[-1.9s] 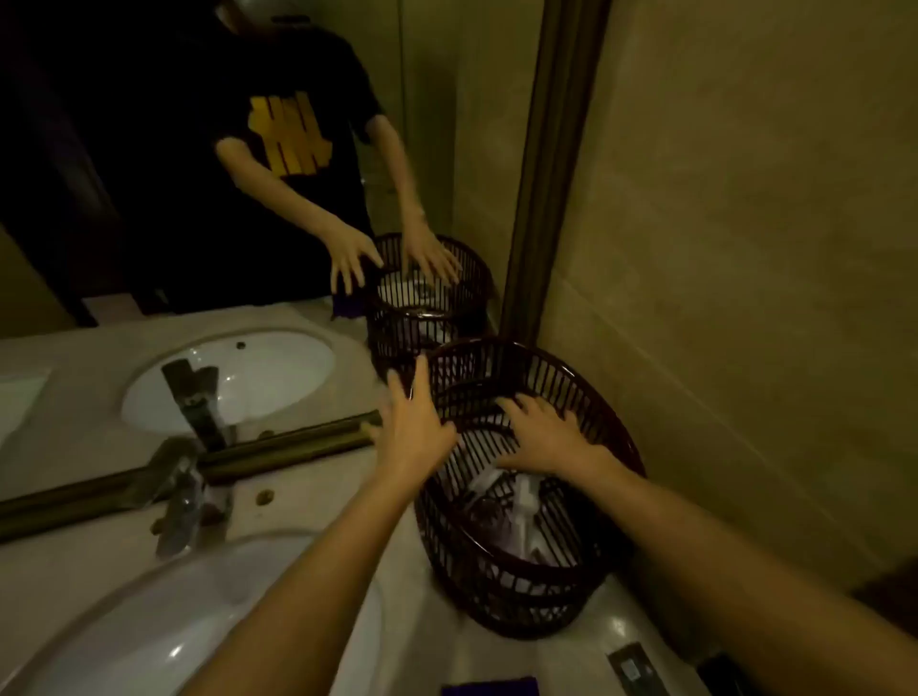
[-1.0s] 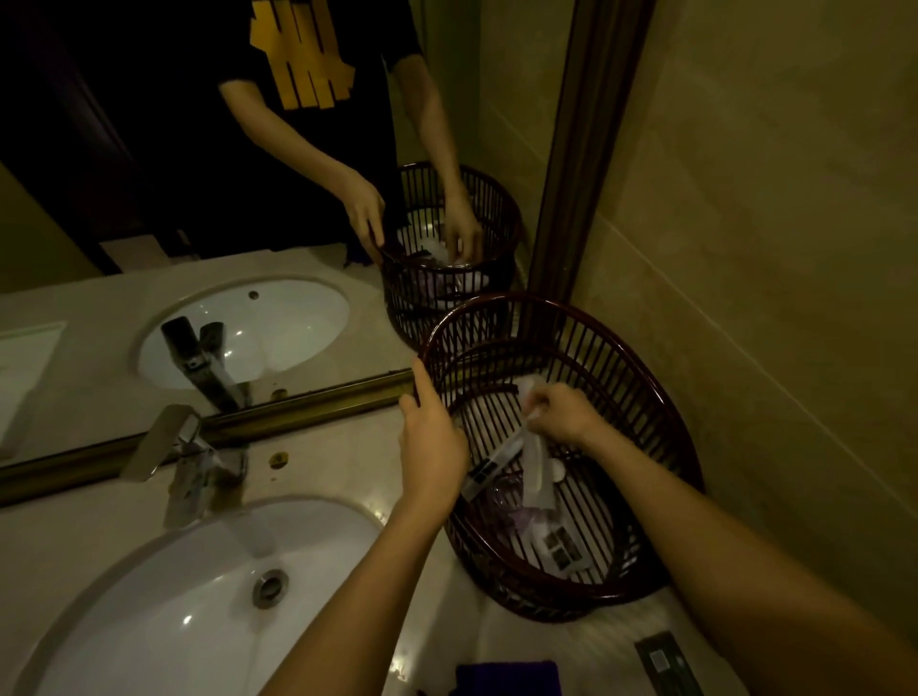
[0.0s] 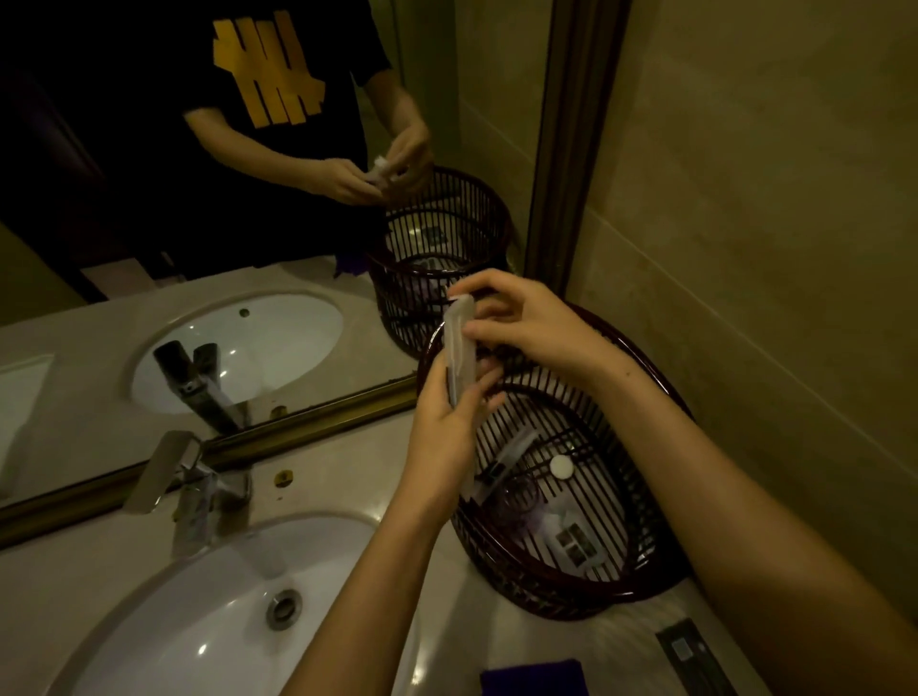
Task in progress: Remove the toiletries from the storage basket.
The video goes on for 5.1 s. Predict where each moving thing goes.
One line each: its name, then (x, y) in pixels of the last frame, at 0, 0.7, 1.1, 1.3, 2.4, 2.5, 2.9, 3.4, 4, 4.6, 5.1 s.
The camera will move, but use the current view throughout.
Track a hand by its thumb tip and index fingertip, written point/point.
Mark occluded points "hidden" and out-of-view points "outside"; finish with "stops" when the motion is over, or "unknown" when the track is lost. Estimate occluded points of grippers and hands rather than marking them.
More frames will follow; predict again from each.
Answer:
long white wrapped comb packet: (459, 352) (460, 415) (459, 413) (459, 414) (461, 401) (461, 400) (458, 402) (461, 400) (459, 370) (452, 362) (446, 357)
wrapped toothbrush packet with black label: (501, 464) (506, 401) (509, 372) (538, 333) (458, 433) (460, 434) (463, 432) (469, 435) (470, 442) stops
small square sachet with black label: (574, 541) (574, 541) (574, 541) (574, 541) (574, 541) (574, 541) (578, 542) (562, 372) (491, 409) (485, 406) (481, 403)
translucent purple cup: (516, 498) (516, 498) (516, 498) (516, 498) hidden hidden hidden hidden hidden hidden (534, 404)
left hand: (479, 377)/(465, 334) (473, 395)/(463, 363) (442, 375)/(470, 364) (437, 374)/(468, 365) (478, 414)/(478, 366) (480, 420)/(475, 368) (480, 415)/(470, 368) (487, 422)/(461, 370) (496, 413)/(495, 372) unknown
right hand: (468, 326)/(454, 295) (499, 457)/(505, 445) (525, 346)/(530, 345) (558, 295)/(570, 299) (566, 466)/(563, 464) (575, 517)/(564, 502) (567, 532)/(543, 493) (560, 343)/(556, 339) (468, 376)/(476, 372) unknown

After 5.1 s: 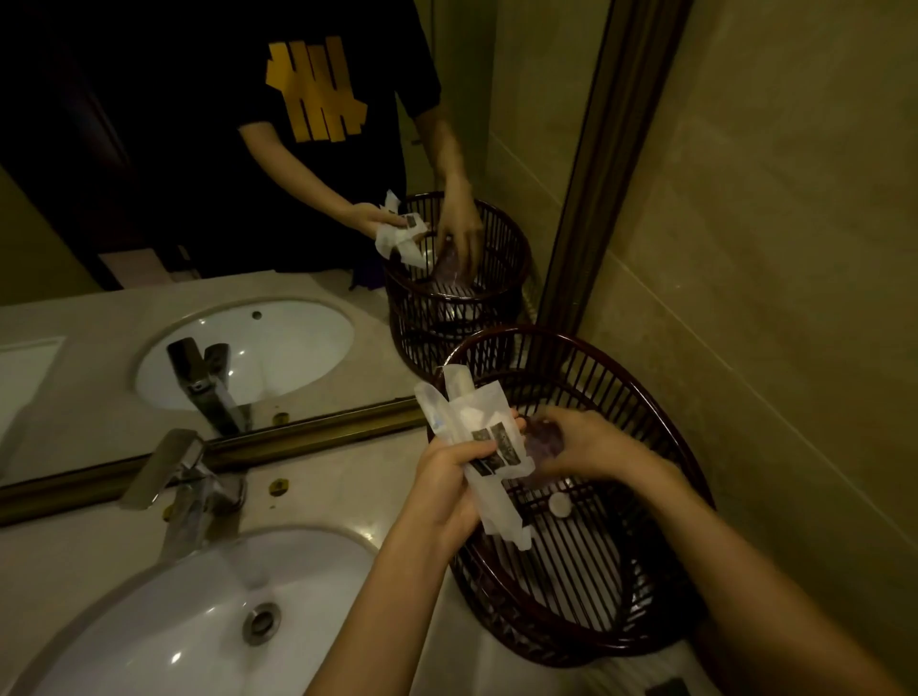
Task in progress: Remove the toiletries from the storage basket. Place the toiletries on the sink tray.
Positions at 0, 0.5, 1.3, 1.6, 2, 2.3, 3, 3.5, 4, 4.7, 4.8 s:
long white wrapped comb packet: (462, 385) (462, 386) (461, 385) (460, 383) (465, 384) (468, 386) (461, 387) (434, 383) (84, 472) outside outside
wrapped toothbrush packet with black label: (478, 474) (478, 475) (477, 476) (477, 474) (480, 476) (482, 475) (482, 480) (459, 481) (139, 603) outside outside
small square sachet with black label: (492, 435) (495, 437) (491, 436) (490, 437) (495, 437) (500, 452) (497, 451) (476, 449) (92, 591) outside outside
small round white soap: (559, 504) (559, 504) (559, 504) (543, 471) (508, 402) (487, 422) (485, 425) (462, 424) (86, 542) outside outside
translucent purple cup: (542, 439) (569, 472) (593, 556) (593, 556) (593, 556) (593, 556) (589, 562) (564, 520) (255, 508) outside outside
left hand: (499, 447)/(503, 414) (496, 445)/(494, 411) (498, 446)/(501, 407) (499, 446)/(498, 407) (503, 446)/(502, 405) (504, 431)/(511, 410) (487, 425)/(498, 409) (463, 426)/(479, 407) (125, 530)/(178, 482) outside outside
right hand: (532, 476)/(531, 433) (576, 511)/(566, 450) (560, 506)/(559, 469) (547, 488)/(543, 477) (517, 396)/(509, 388) (490, 421)/(498, 417) (579, 575)/(562, 505) (555, 531)/(544, 487) (258, 508)/(273, 440) outside outside

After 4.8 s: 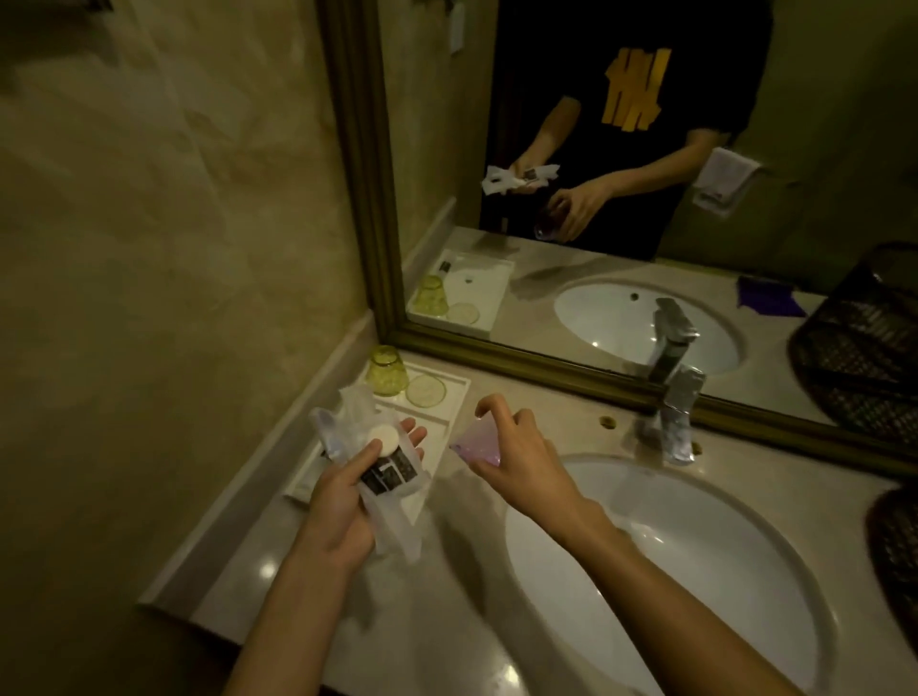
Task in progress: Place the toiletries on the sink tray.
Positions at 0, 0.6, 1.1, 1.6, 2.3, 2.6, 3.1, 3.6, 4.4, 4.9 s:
long white wrapped comb packet: (360, 405) (361, 376) (366, 374) (361, 411) (371, 396) (352, 429) (351, 438) (353, 459) (351, 445) (351, 445)
wrapped toothbrush packet with black label: (372, 491) (370, 443) (364, 446) (345, 467) (350, 455) (343, 454) (334, 465) (330, 476) (316, 499) (378, 454)
small square sachet with black label: (387, 465) (387, 409) (375, 408) (355, 446) (358, 426) (393, 420) (387, 432) hidden hidden (384, 419)
small round white soap: (382, 439) (381, 391) (376, 388) (390, 414) (361, 442) (347, 455) stops
translucent purple cup: (479, 442) (439, 377) stops
left hand: (380, 448)/(404, 430) (381, 403)/(388, 401) (378, 404)/(390, 402) (362, 438)/(376, 432) (370, 424)/(386, 418) (355, 434)/(371, 429) (352, 444)/(368, 434) (350, 457)/(371, 453) (347, 482)/(365, 482) (358, 502)/(362, 506)
right hand: (461, 455)/(477, 409) (435, 400)/(453, 375) (427, 378)/(436, 357) (391, 439)/(407, 437) (398, 425)/(386, 451) (419, 432)/(412, 444) (399, 415)/(403, 438) (360, 424)/(369, 435) (338, 421)/(348, 445) (401, 418)/(404, 422)

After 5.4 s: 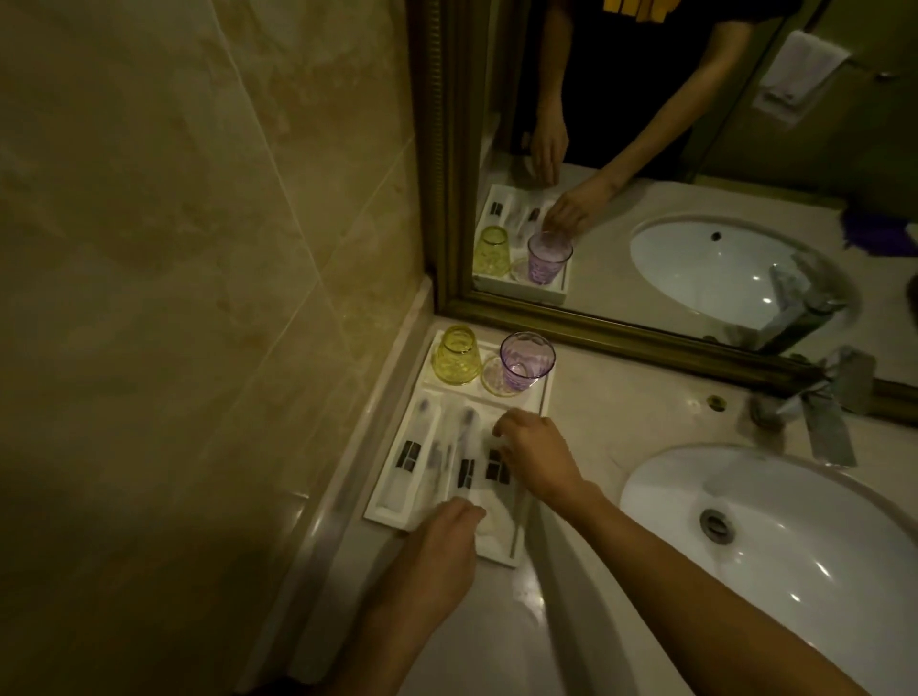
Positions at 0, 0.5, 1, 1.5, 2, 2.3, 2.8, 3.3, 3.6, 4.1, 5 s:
left hand: (472, 528)/(485, 498) (525, 513)/(517, 462) (456, 500)/(455, 464) (475, 514)/(457, 490) (453, 503)/(451, 503) (486, 518)/(471, 499) (466, 521)/(455, 522) (477, 543)/(466, 499) (476, 547)/(468, 500) (478, 561)/(469, 514) (436, 500)/(427, 474)
right hand: (512, 452)/(504, 442) (537, 450)/(524, 430) (501, 516)/(496, 495) (503, 537)/(500, 518) (499, 487)/(493, 479) (475, 464)/(488, 461) (466, 437)/(479, 451) (514, 464)/(508, 449) (485, 482)/(467, 449) (494, 480)/(473, 452) (482, 455)/(476, 438)

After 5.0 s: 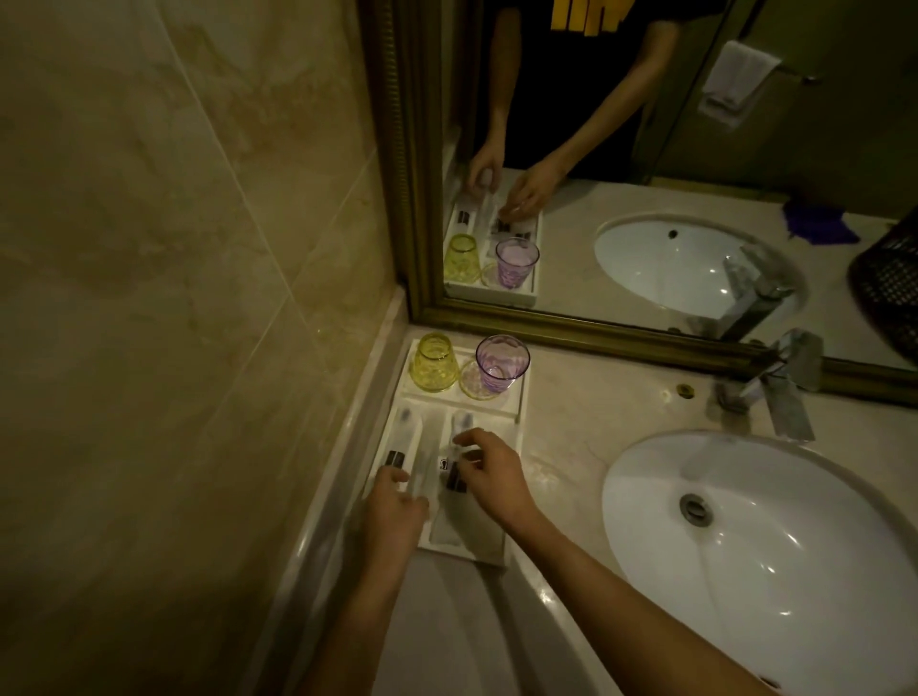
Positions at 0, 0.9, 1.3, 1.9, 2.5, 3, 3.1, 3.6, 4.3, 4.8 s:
translucent purple cup: (501, 363) (501, 363) (501, 363) (501, 363) (501, 363) (501, 363) (501, 363) (501, 363) (496, 367) (476, 432)
left hand: (422, 507)/(411, 482) (402, 526)/(397, 509) (431, 535)/(423, 500) (439, 554)/(434, 526) (423, 538)/(405, 498) (420, 546)/(400, 500) (421, 541)/(403, 496) (461, 544)/(466, 498) (453, 451)/(446, 429) (454, 419)/(456, 418)
right hand: (464, 459)/(457, 443) (435, 445)/(439, 453) (443, 456)/(435, 446) (482, 465)/(454, 444) (438, 492)/(416, 464) (442, 488)/(421, 460) (447, 484)/(429, 457) (507, 466)/(493, 445) (514, 371)/(510, 381) (515, 390)/(501, 439)

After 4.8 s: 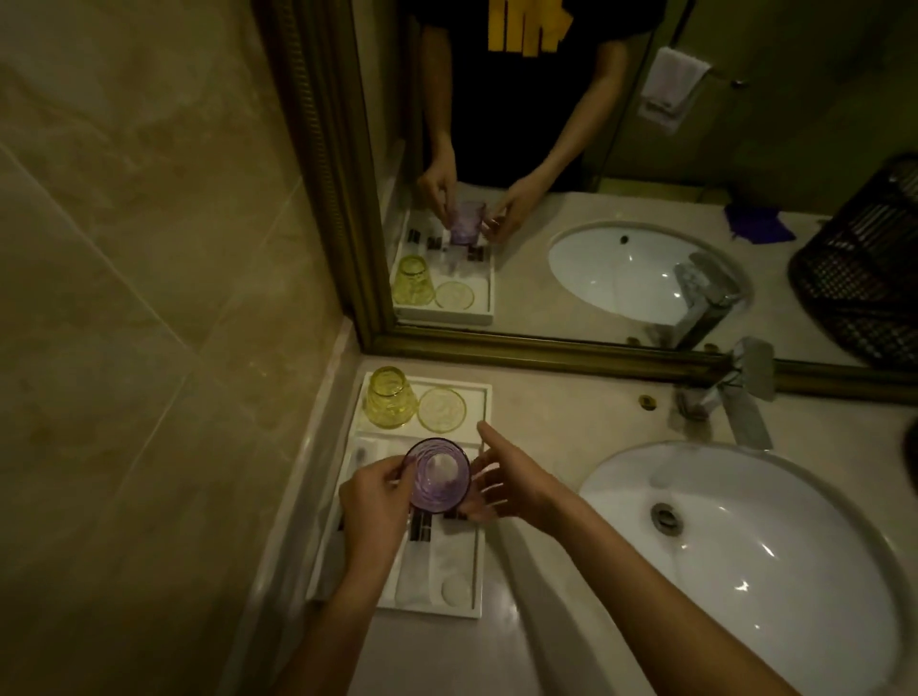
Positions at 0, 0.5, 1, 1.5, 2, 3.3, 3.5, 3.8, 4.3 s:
translucent purple cup: (436, 475) (445, 402) stops
left hand: (411, 464)/(413, 461) (417, 518)/(391, 469) (421, 551)/(403, 490) (427, 566)/(395, 492) (422, 574)/(396, 497) (421, 572)/(405, 510) (429, 605)/(419, 542) (442, 643)/(421, 569) (441, 629)/(414, 568)
right hand: (473, 428)/(463, 480) (439, 408)/(455, 390) (432, 419)/(452, 385) (459, 535)/(455, 499) (466, 498)/(464, 479) (441, 546)/(444, 493) (458, 526)/(420, 492) (456, 531)/(417, 501) (451, 513)/(416, 480)

